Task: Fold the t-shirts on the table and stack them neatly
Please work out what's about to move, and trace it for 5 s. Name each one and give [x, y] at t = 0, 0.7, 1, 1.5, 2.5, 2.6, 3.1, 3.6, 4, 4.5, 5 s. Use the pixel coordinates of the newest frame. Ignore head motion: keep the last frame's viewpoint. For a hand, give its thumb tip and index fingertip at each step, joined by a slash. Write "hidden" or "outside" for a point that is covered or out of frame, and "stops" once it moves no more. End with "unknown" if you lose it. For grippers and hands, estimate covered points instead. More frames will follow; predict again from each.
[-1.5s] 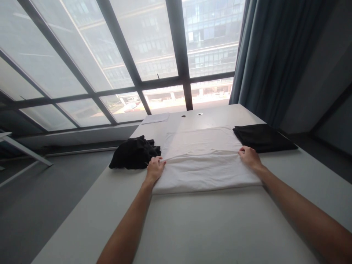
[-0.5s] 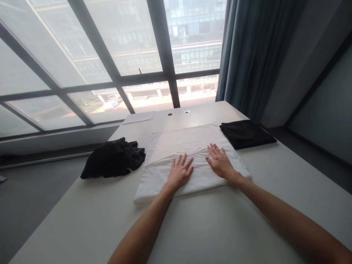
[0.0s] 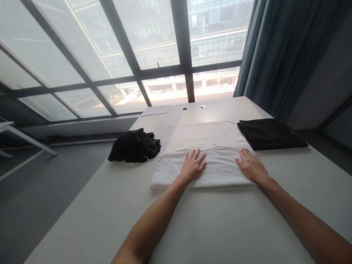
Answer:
left hand: [205, 163]/[205, 154] [173, 160]/[172, 154] [167, 157]/[168, 152] [163, 157]/[162, 154] [174, 163]/[175, 156] [174, 162]/[174, 155] [188, 167]/[188, 159] [189, 170]/[190, 161] [177, 163]/[176, 154] [187, 167]/[187, 158] [178, 171]/[180, 160]
right hand: [237, 159]/[238, 150] [237, 160]/[239, 152] [255, 147]/[251, 143] [250, 151]/[248, 148] [246, 152]/[241, 144] [236, 157]/[234, 147] [221, 168]/[220, 157] [232, 162]/[232, 153] [235, 160]/[236, 150] [228, 163]/[227, 154] [233, 171]/[228, 159]

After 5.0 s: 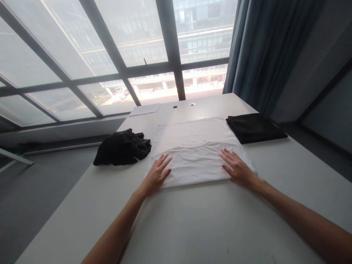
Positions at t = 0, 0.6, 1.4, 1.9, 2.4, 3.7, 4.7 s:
white t-shirt: [196, 150] [196, 150] [196, 159] [198, 174] [196, 168] stops
left hand: [170, 170]/[172, 159] [149, 193]/[153, 178] [141, 207]/[148, 203] [140, 226]/[147, 214] [206, 181]/[205, 167] [183, 175]/[180, 163] [165, 189]/[164, 176]
right hand: [224, 166]/[219, 155] [254, 176]/[246, 165] [258, 184]/[254, 185] [261, 202]/[253, 193] [206, 181]/[204, 166] [221, 169]/[222, 158] [236, 178]/[232, 165]

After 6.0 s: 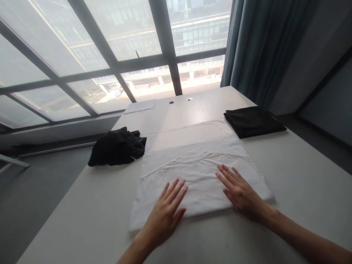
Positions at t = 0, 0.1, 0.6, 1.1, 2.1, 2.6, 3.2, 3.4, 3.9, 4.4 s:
left hand: [182, 207]/[188, 188] [192, 220]/[202, 201] [199, 205]/[206, 189] [213, 192]/[215, 174] [215, 193]/[215, 174] [215, 193]/[215, 174] [179, 179]/[178, 164] [162, 182]/[159, 169] [161, 184]/[159, 172] [177, 198]/[177, 179]
right hand: [226, 188]/[215, 173] [221, 203]/[207, 187] [219, 207]/[208, 186] [227, 182]/[219, 168] [232, 175]/[227, 160] [236, 171]/[236, 156] [237, 171]/[237, 159] [237, 171]/[237, 159] [236, 172]/[235, 157] [229, 180]/[225, 164]

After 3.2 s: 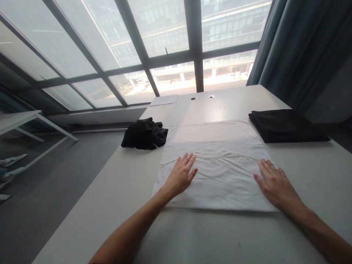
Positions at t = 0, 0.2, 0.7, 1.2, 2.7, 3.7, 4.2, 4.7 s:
white t-shirt: [217, 161] [217, 161] [217, 161] [217, 161] [217, 161] [217, 161] [217, 161] [214, 172]
left hand: [196, 170]/[196, 157] [179, 170]/[178, 159] [179, 171]/[178, 161] [193, 187]/[194, 170] [213, 225]/[222, 201] [184, 175]/[184, 163] [167, 199]/[173, 183] [153, 209]/[158, 204]
right hand: [257, 175]/[258, 162] [257, 175]/[258, 163] [256, 175]/[256, 160] [247, 182]/[245, 164] [237, 194]/[228, 176] [256, 176]/[252, 160] [267, 203]/[257, 183] [287, 211]/[276, 200]

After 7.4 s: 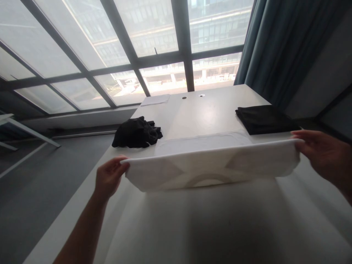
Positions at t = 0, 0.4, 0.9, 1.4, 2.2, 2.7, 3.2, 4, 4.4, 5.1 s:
white t-shirt: [209, 161] [205, 152] stops
left hand: [128, 165]/[128, 161] [158, 140]/[156, 142] [161, 139]/[160, 141] [162, 139]/[160, 142] [201, 157]/[199, 147] [201, 156]/[199, 146] [186, 146]/[184, 138] [171, 143]/[168, 138] [201, 154]/[199, 144] [206, 144]/[203, 135]
right hand: [292, 142]/[291, 134] [247, 126]/[245, 125] [241, 128]/[240, 128] [240, 127]/[238, 127] [213, 151]/[212, 142] [231, 139]/[232, 131] [228, 139]/[230, 132] [228, 138]/[230, 132] [212, 149]/[211, 140] [209, 144]/[207, 136]

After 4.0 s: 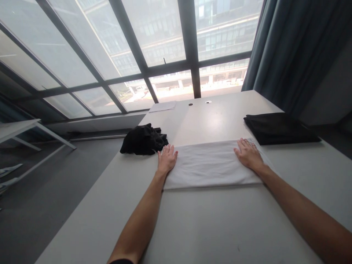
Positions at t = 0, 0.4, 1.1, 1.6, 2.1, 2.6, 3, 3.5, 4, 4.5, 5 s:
left hand: [176, 152]/[174, 146] [207, 165]/[205, 153] [213, 153]/[210, 144] [213, 153]/[210, 143] [214, 153]/[209, 144] [180, 153]/[177, 146] [183, 157]/[181, 149] [177, 167]/[174, 158] [209, 167]/[208, 157] [213, 168]/[209, 158] [177, 161]/[173, 153]
right hand: [236, 148]/[239, 141] [219, 160]/[218, 150] [216, 154]/[214, 145] [228, 146]/[229, 139] [232, 149]/[232, 140] [231, 149]/[232, 142] [232, 149]/[233, 142] [231, 149]/[232, 142] [210, 169]/[206, 157] [249, 161]/[248, 151] [248, 161]/[247, 151]

